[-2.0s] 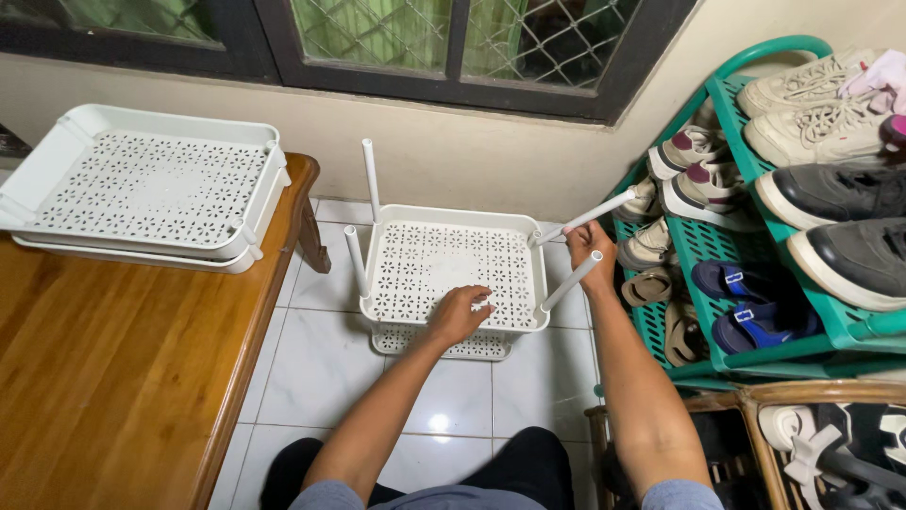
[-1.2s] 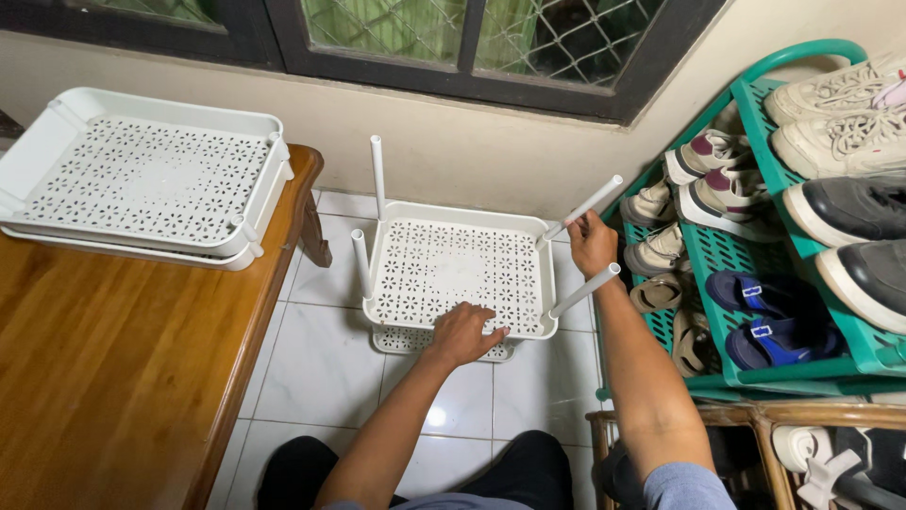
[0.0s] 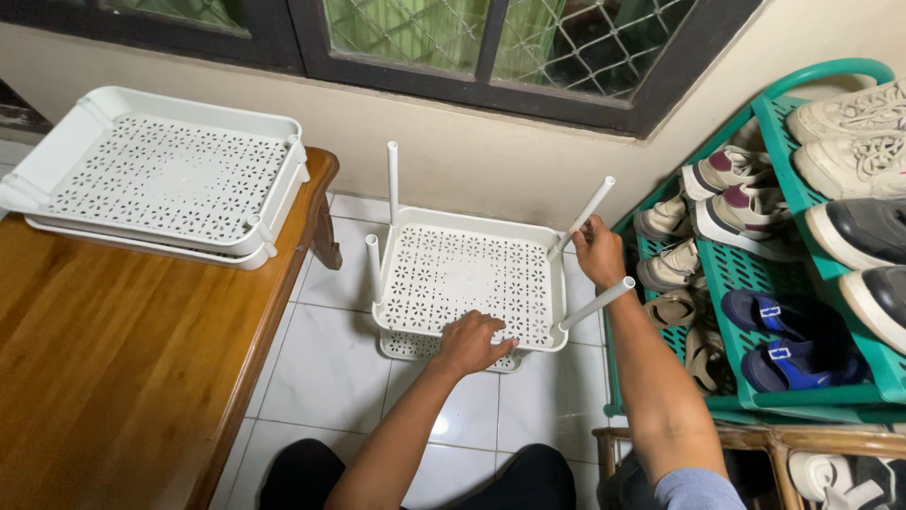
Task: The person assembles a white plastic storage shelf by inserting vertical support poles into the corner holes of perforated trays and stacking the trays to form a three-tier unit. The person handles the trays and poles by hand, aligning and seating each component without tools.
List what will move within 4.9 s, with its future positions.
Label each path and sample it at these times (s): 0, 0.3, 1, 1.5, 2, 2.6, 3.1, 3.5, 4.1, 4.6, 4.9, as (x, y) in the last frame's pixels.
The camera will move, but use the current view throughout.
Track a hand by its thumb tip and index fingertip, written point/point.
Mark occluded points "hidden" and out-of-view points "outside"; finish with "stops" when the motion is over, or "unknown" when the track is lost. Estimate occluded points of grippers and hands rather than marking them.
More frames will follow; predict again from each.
left hand: (514, 345)/(501, 331) (516, 343)/(502, 332) (513, 344)/(501, 330) (515, 343)/(502, 327) (513, 347)/(499, 332) (392, 282)/(359, 270) (381, 276)/(375, 268) (381, 277)/(374, 274) (382, 286)/(370, 275) (376, 295)/(351, 272) (222, 250)/(226, 257)
right hand: (574, 231)/(580, 222) (575, 229)/(581, 215) (570, 226)/(580, 221) (578, 227)/(583, 219) (596, 286)/(595, 276) (617, 274)/(623, 257) (585, 204)/(590, 199) (586, 209)/(594, 206) (588, 323)/(598, 295) (581, 336)/(602, 317) (504, 374)/(514, 357)

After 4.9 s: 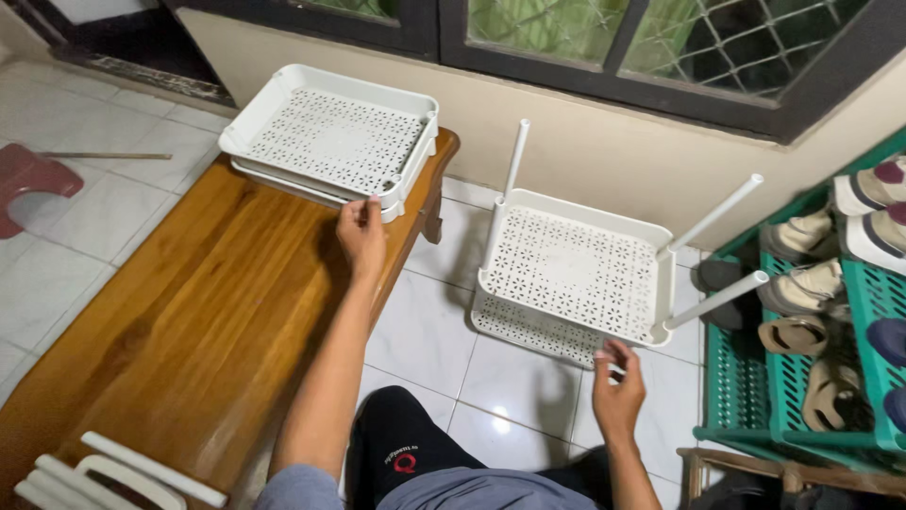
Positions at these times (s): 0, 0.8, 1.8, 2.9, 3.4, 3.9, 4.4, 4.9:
white perforated plastic tray: (334, 136) (334, 136) (334, 125) (290, 158) (273, 118) (338, 201) (337, 219) (344, 210)
left hand: (375, 197)/(374, 204) (367, 227)/(347, 219) (285, 206)/(254, 201) (161, 190)/(187, 209) (34, 210)/(93, 163) (170, 190)/(215, 186) (95, 181)/(178, 150) (104, 182)/(215, 163)
right hand: (599, 354)/(611, 341) (391, 209)/(411, 193) (417, 167)/(412, 185) (417, 187)/(415, 176) (457, 78)/(405, 102) (447, 87)/(441, 87) (463, 91)/(432, 115) (504, 91)/(454, 111)

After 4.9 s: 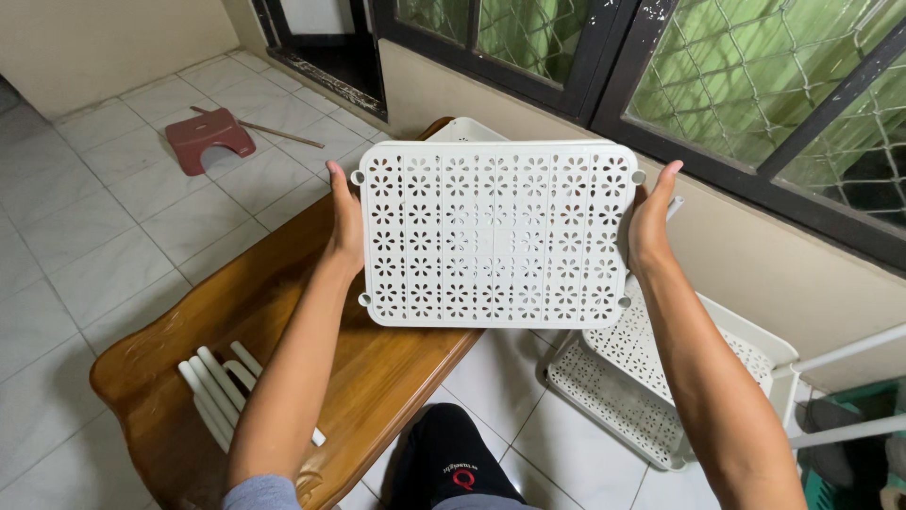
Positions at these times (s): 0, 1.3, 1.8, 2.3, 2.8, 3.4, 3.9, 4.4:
white perforated plastic tray: (497, 234) (503, 237) (510, 241) (528, 237) (686, 219) (808, 272) (799, 275) (795, 273)
left hand: (333, 165)/(401, 169) (368, 193)/(403, 190) (369, 209)/(405, 195) (390, 210)/(418, 209) (540, 177)/(545, 184) (661, 198)/(665, 214) (659, 212)/(664, 220) (657, 212)/(657, 224)
right hand: (677, 166)/(609, 171) (688, 194)/(635, 185) (639, 243)/(639, 213) (661, 255)/(663, 216) (894, 251)/(838, 246) outside outside outside

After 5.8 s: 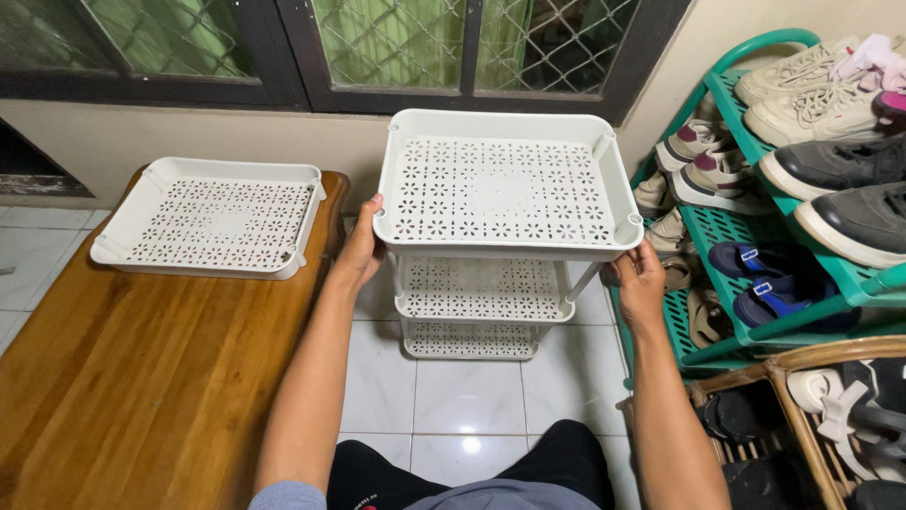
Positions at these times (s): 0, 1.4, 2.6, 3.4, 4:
left hand: (377, 198)/(404, 198) (380, 197)/(402, 202) (391, 142)/(402, 150) (392, 144)/(397, 147) (431, 170)/(406, 135)
right hand: (619, 253)/(622, 233) (641, 222)/(622, 224) stops

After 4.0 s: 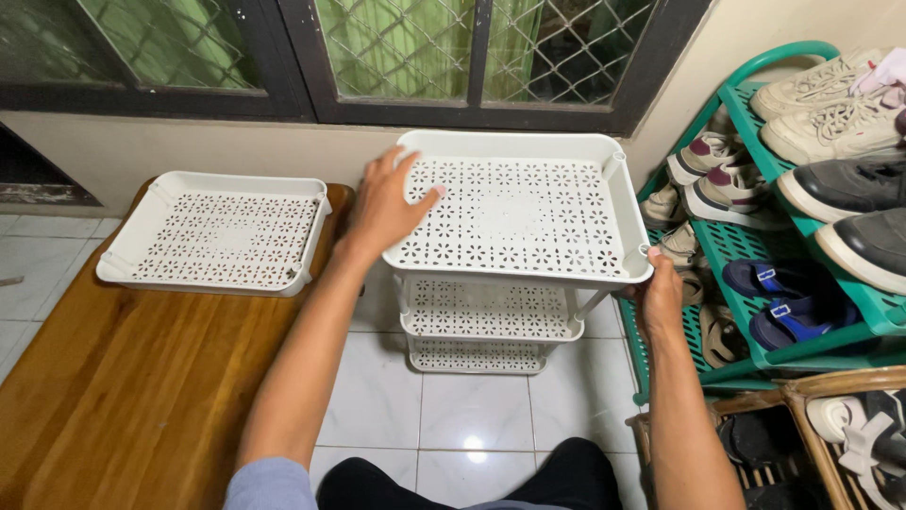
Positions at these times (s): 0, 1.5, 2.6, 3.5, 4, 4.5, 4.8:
left hand: (439, 193)/(414, 156) (518, 290)/(491, 229) (427, 181)/(388, 133) (425, 190)/(389, 142) (420, 175)/(389, 148) (440, 211)/(395, 178) (440, 208)/(387, 174)
right hand: (657, 251)/(631, 251) (614, 150)/(613, 173) (609, 154)/(603, 174) (618, 163)/(603, 177) (622, 171)/(633, 172) (601, 212)/(621, 191) (602, 212)/(620, 190)

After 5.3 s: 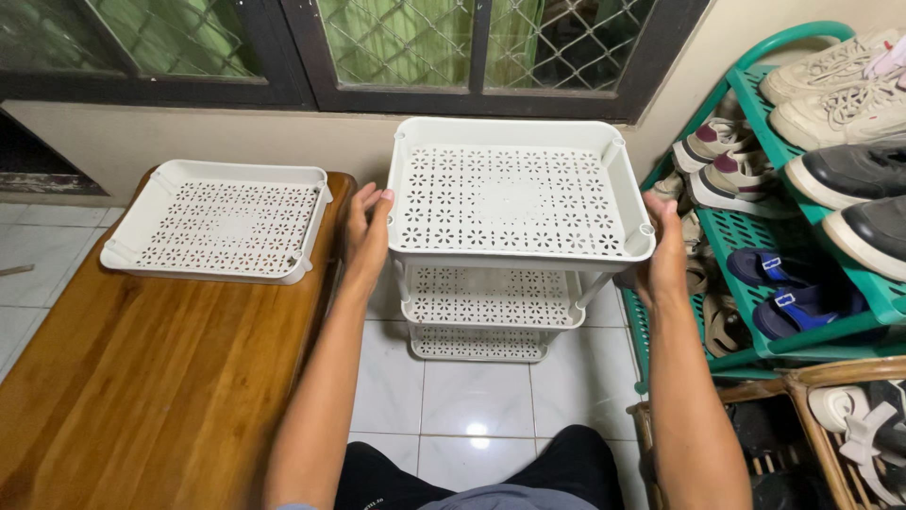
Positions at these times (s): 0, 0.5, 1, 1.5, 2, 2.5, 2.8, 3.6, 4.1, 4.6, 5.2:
left hand: (387, 193)/(374, 183) (380, 231)/(396, 220) (384, 222)/(396, 213) (387, 225)/(401, 217) (388, 227)/(401, 217) (394, 223)/(374, 202) (450, 252)/(422, 207) (383, 292)/(344, 241) (159, 495)/(89, 490) outside outside
right hand: (669, 203)/(641, 192) (656, 236)/(626, 217) (657, 220)/(627, 202) (663, 228)/(631, 211) (664, 229)/(628, 212) (654, 223)/(659, 210) (563, 246)/(584, 213) (449, 266)/(454, 225) (188, 433)/(153, 402) outside outside

